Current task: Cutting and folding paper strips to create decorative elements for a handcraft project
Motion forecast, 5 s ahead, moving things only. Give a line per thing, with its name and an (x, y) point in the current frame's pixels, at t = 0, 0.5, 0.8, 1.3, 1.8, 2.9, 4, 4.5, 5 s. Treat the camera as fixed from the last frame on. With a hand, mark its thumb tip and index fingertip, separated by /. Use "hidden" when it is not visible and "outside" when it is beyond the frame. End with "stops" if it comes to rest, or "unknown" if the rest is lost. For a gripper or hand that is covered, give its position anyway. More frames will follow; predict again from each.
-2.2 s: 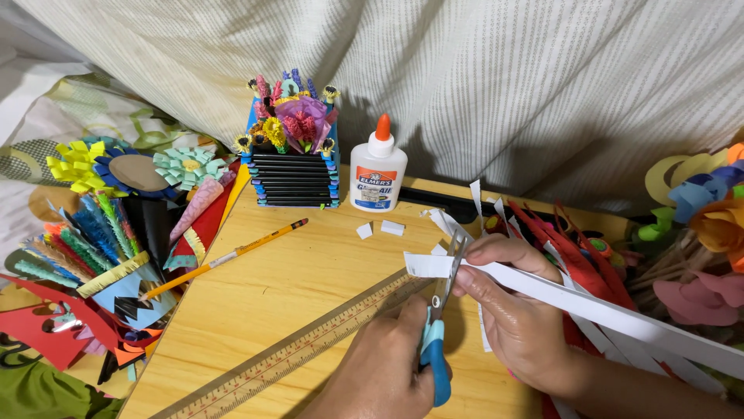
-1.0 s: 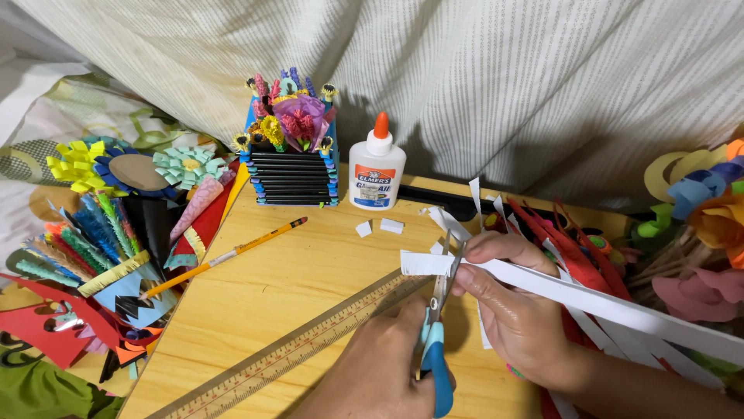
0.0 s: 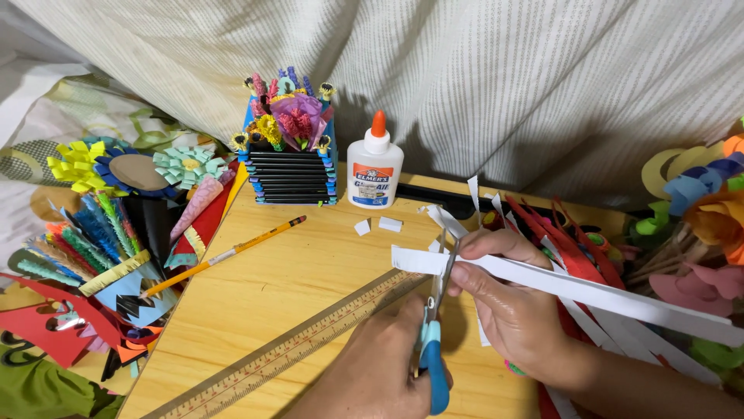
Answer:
left hand: (425, 364)/(448, 298) (421, 363)/(450, 291) (422, 362)/(438, 302) (424, 364)/(445, 297) (429, 361)/(431, 335) (423, 361)/(427, 327) stops

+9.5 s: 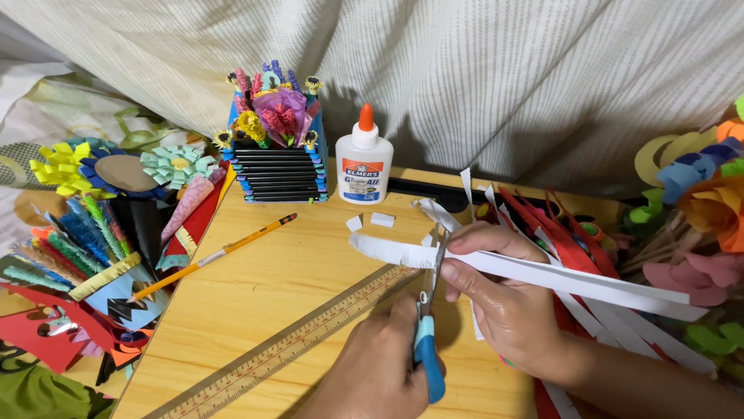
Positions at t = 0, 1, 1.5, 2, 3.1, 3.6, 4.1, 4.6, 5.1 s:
fringed white paper strip: (524, 271) (515, 269) (517, 268) (516, 266) (511, 265) (511, 264) (510, 263) (508, 262) (502, 261)
left hand: (416, 359)/(418, 330) (418, 360)/(433, 315) (424, 355)/(423, 336) (417, 357)/(419, 334) (425, 355)/(429, 329) (421, 354)/(429, 326) (416, 356)/(425, 322) (421, 366)/(420, 342) (424, 367)/(426, 342)

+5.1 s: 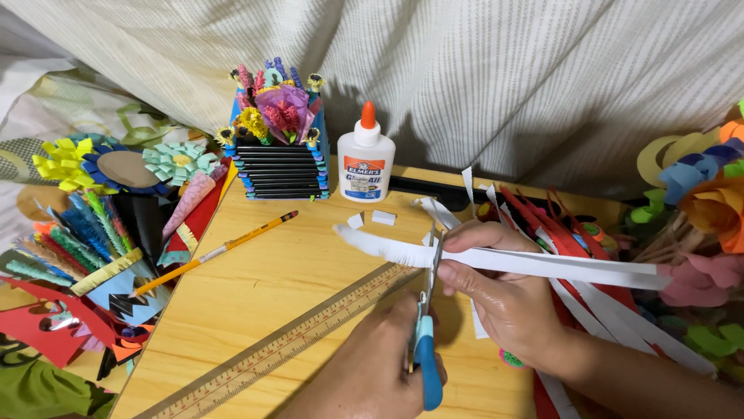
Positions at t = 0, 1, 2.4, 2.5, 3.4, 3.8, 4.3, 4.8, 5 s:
left hand: (424, 366)/(427, 341) (421, 353)/(424, 334) (417, 354)/(428, 323) (433, 358)/(438, 322) (436, 359)/(434, 332) (438, 360)/(434, 330) (421, 356)/(431, 339) (420, 353)/(433, 322) (433, 359)/(433, 330)

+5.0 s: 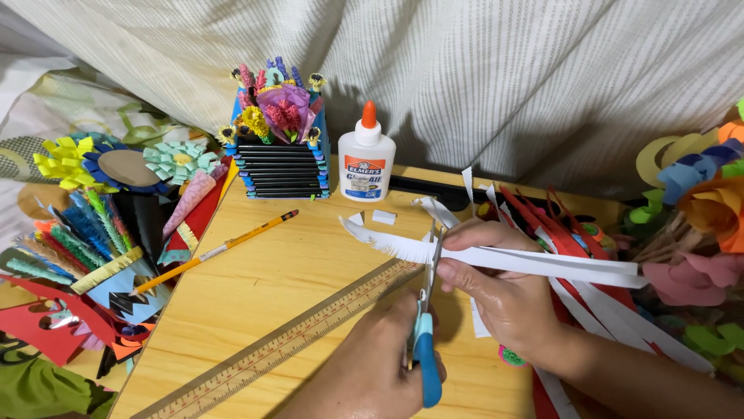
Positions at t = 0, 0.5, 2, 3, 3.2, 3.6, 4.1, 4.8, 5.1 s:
fringed white paper strip: (488, 258) (485, 256) (484, 259) (480, 255) (479, 257) (477, 256) (473, 256) (477, 253) (479, 246)
left hand: (433, 356)/(433, 327) (421, 352)/(431, 339) (430, 360)/(435, 332) (422, 356)/(425, 320) (422, 355)/(427, 316) (420, 353)/(424, 323) (418, 352)/(437, 301) (416, 351)/(431, 314) (414, 358)/(413, 319)
right hand: (442, 268)/(450, 249) (442, 264)/(448, 246) (442, 271)/(450, 252) (453, 262)/(461, 247) (450, 265)/(457, 249) (449, 264)/(456, 248) (449, 265)/(458, 246) (451, 262)/(459, 245) (462, 254)/(472, 242)

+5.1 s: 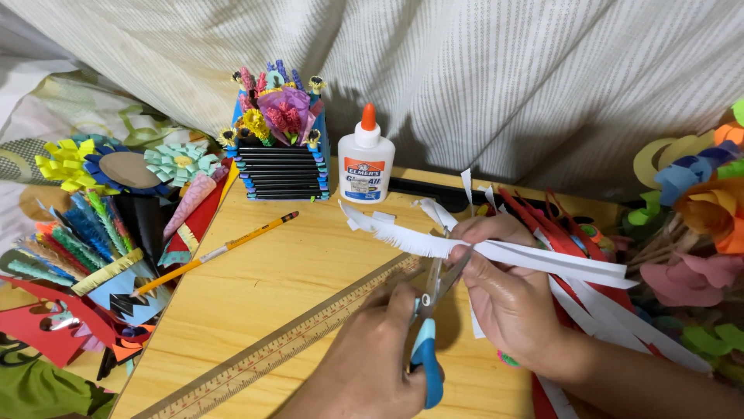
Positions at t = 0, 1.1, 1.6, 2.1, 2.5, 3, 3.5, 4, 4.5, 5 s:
blue-handled scissors: (423, 312) (406, 335) stops
fringed white paper strip: (479, 249) (476, 230) (431, 255) (414, 262) (410, 264) (408, 263) (411, 263) (415, 265) stops
left hand: (414, 361)/(413, 322) (374, 367)/(400, 297) (393, 293)/(400, 294) (406, 285)/(399, 299) (401, 283)/(400, 294) (404, 282)/(398, 301) (405, 282)/(401, 300) (414, 290)/(406, 304) (406, 285)/(405, 298) (410, 287)/(411, 302)
right hand: (462, 257)/(472, 245) (454, 238)/(449, 228) (411, 289)/(396, 267) (415, 293)/(403, 260) (417, 287)/(401, 254) (420, 279)/(413, 247) (420, 287)/(411, 246) (428, 273)/(420, 240) (420, 292)/(417, 240) (428, 278)/(422, 236)

